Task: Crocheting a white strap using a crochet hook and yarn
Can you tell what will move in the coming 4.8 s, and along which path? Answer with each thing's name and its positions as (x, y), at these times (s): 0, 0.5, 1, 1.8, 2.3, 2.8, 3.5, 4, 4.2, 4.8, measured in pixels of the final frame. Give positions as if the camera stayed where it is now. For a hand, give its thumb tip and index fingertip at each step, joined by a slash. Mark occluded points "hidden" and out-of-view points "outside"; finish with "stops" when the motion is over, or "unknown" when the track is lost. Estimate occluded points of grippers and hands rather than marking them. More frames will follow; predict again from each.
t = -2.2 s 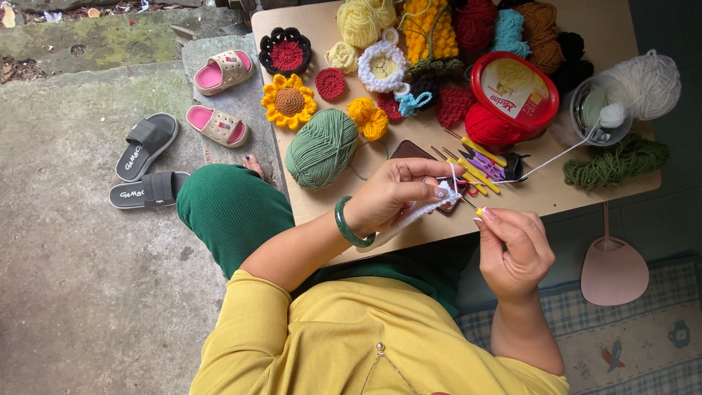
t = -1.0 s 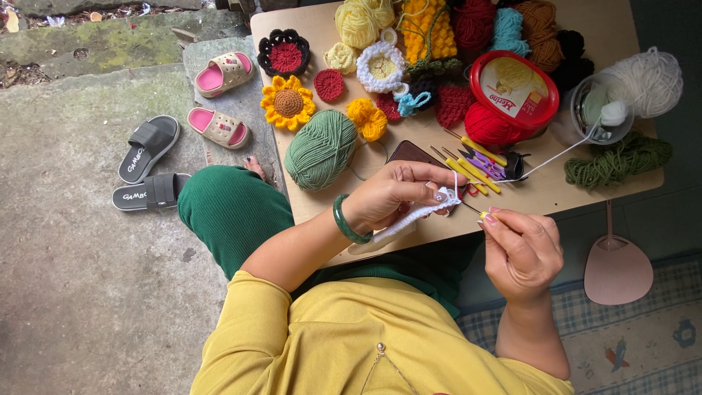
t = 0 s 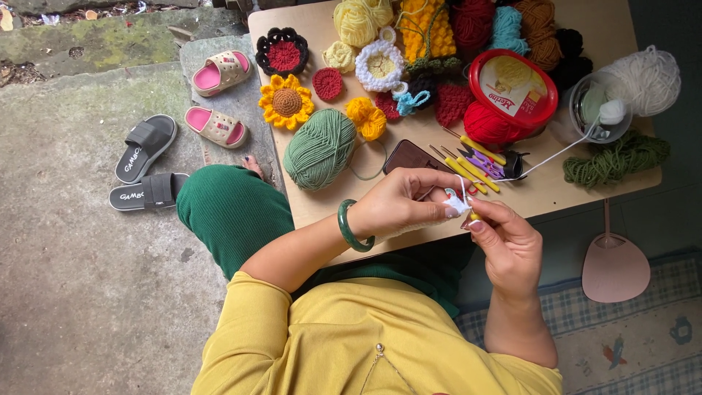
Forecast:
yellow-handled crochet hook: (475, 217) (485, 219) (503, 232) (479, 210) (473, 207) (467, 205) (490, 202) (474, 221) (471, 214) (479, 206)
white crocheted strap: (452, 205) (450, 201) (447, 203) (440, 196) (443, 195) (439, 195) (431, 208) (445, 196) (437, 203) (445, 197)
left hand: (456, 216)/(466, 186) (454, 208)/(465, 179) (460, 212)/(469, 183) (452, 199)/(460, 182) (450, 194)/(459, 178) (462, 199)/(462, 166) (452, 202)/(456, 161) (453, 201)/(460, 173) (449, 207)/(469, 193) (451, 206)/(458, 170)
right hand: (473, 222)/(472, 202) (488, 223)/(470, 209) (499, 230)/(468, 218) (476, 217)/(465, 197) (469, 211)/(464, 190) (466, 208)/(473, 183) (478, 202)/(469, 193) (470, 224)/(471, 211) (470, 213)/(468, 202) (474, 205)/(481, 204)

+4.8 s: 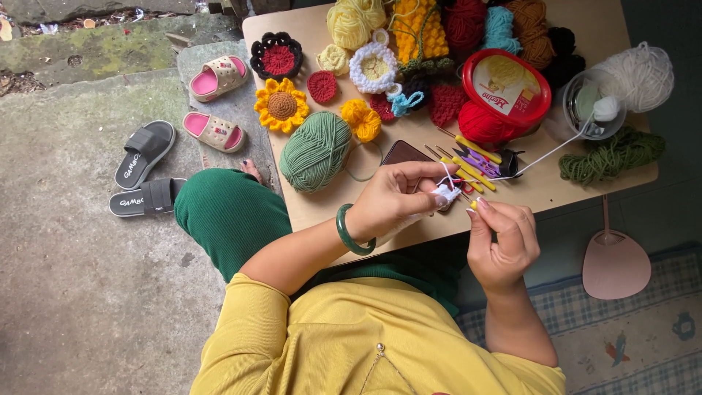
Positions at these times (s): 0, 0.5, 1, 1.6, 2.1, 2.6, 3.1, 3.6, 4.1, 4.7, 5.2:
yellow-handled crochet hook: (475, 205) (476, 215) (480, 216) (475, 217) (481, 219) (497, 228) (484, 217) (486, 219) (487, 221) (499, 223) (482, 214)
left hand: (446, 205)/(453, 169) (443, 205)/(455, 176) (442, 206)/(454, 180) (450, 217)/(460, 184) (454, 212)/(463, 184) (455, 211)/(460, 189) (451, 205)/(456, 189) (453, 203)/(456, 175) (450, 202)/(456, 180) (452, 203)/(465, 178) (447, 203)/(459, 171)
right hand: (470, 204)/(477, 202) (471, 218)/(478, 213) (479, 216)/(478, 215) (469, 220)/(467, 200) (480, 222)/(470, 210) (498, 225)/(465, 210) (483, 220)/(459, 200) (484, 218)/(461, 200) (487, 219)/(459, 201) (497, 221)/(461, 202) (482, 221)/(464, 199)

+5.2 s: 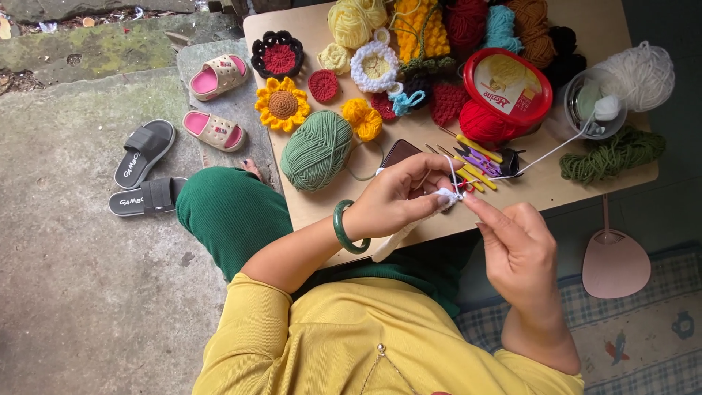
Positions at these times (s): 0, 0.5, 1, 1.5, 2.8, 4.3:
yellow-handled crochet hook: (483, 212) (475, 212) (494, 224) (491, 220) (488, 213) (480, 215)
white crocheted strap: (437, 203) (425, 222) (432, 205) (427, 204) (430, 207) (439, 201)
left hand: (447, 201)/(459, 169) (448, 208)/(462, 168) (448, 213)/(464, 178) (446, 203)/(465, 181) (448, 200)/(453, 153) (447, 199)/(457, 167)
right hand: (482, 218)/(465, 197) (471, 215)/(465, 194) (496, 220)/(461, 210) (490, 219)/(463, 201) (474, 205)/(466, 201) (475, 212)/(481, 214)

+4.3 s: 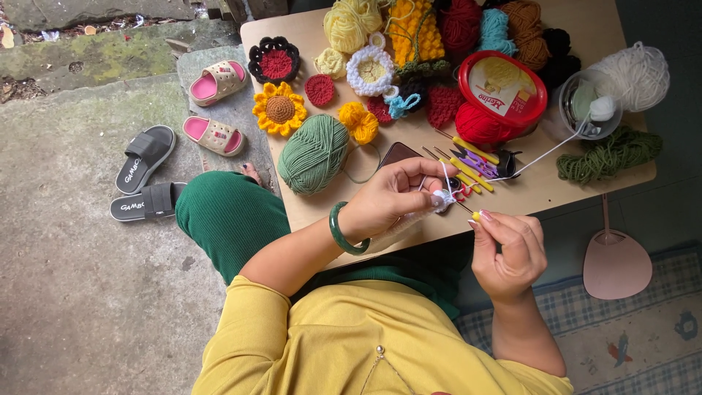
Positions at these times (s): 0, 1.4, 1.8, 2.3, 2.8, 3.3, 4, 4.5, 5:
yellow-handled crochet hook: (476, 216) (479, 225) (491, 229) (466, 218) (477, 213) (469, 222) (476, 211) (473, 217) (480, 220)
white crocheted strap: (435, 203) (433, 209) (429, 206) (424, 191) (440, 207) (433, 208) (445, 207) (438, 207) (439, 210)
left hand: (443, 200)/(453, 169) (448, 223)/(461, 190) (450, 213)/(466, 190) (446, 206)/(464, 199) (451, 212)/(455, 172) (452, 214)/(465, 193) (449, 213)/(459, 178) (443, 211)/(457, 180) (443, 213)/(461, 184)
right hand: (471, 214)/(477, 215) (478, 227)/(459, 215) (492, 227)/(460, 214) (463, 220)/(462, 200) (473, 210)/(461, 201) (463, 227)/(464, 205) (470, 211)/(471, 207) (470, 223)/(472, 217) (481, 219)/(473, 220)

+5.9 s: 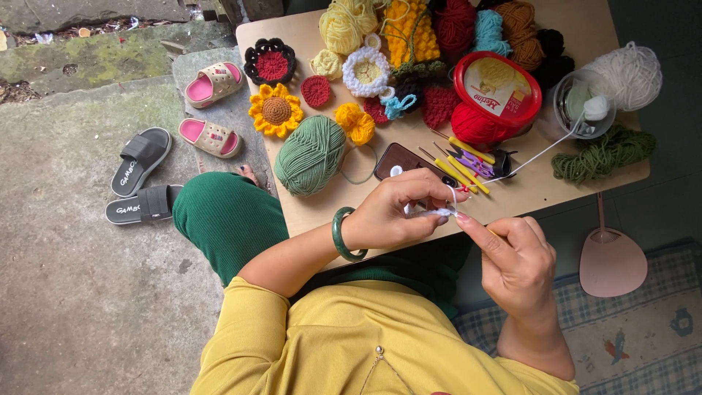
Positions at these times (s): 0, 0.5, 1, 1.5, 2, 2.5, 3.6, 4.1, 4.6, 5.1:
yellow-handled crochet hook: (480, 227) (493, 234) (471, 224) (456, 209) (483, 219) (466, 215) (473, 223) (478, 228) (475, 225) (493, 234)
white crocheted strap: (428, 212) (399, 176) (395, 178) (435, 197) (440, 199) (393, 181) (440, 210) (440, 211) (416, 209) (375, 185)
left hand: (449, 220)/(460, 200) (444, 213)/(462, 210) (443, 207)/(465, 203) (450, 204)/(449, 171) (446, 208)/(453, 176) (444, 207)/(466, 186) (441, 215)/(457, 187) (442, 219)/(458, 191) (449, 222)/(459, 200) (443, 216)/(461, 205)
right hand: (484, 229)/(460, 221) (489, 231)/(457, 219) (468, 223)/(455, 207) (454, 214)/(459, 195) (478, 212)/(459, 204) (468, 219)/(465, 200) (469, 225)/(472, 219) (474, 229)/(477, 224) (466, 228)/(462, 217) (492, 230)/(458, 220)

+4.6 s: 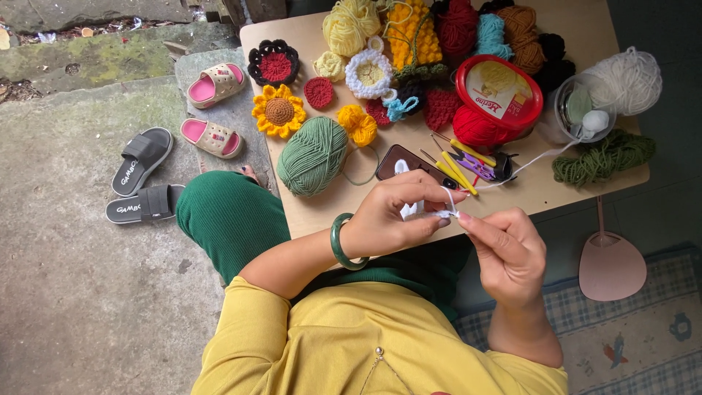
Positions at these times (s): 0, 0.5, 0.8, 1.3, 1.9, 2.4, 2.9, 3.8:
yellow-handled crochet hook: (475, 225) (493, 234) (473, 226) (459, 211) (473, 224) (467, 216) (477, 214) (469, 220)
white crocheted strap: (417, 208) (377, 185) (376, 185) (415, 204) (433, 208) (439, 208) (444, 207) (421, 218)
left hand: (449, 222)/(460, 199) (444, 216)/(462, 205) (444, 209)/(466, 201) (455, 208)/(458, 181) (451, 217)/(459, 191) (460, 222)/(463, 174) (448, 217)/(460, 179) (455, 227)/(461, 187)
right hand: (467, 228)/(462, 217) (492, 230)/(459, 220) (473, 223)/(457, 211) (461, 214)/(464, 200) (471, 225)/(467, 209) (471, 220)/(476, 202) (476, 214)/(471, 213) (464, 223)/(462, 209)

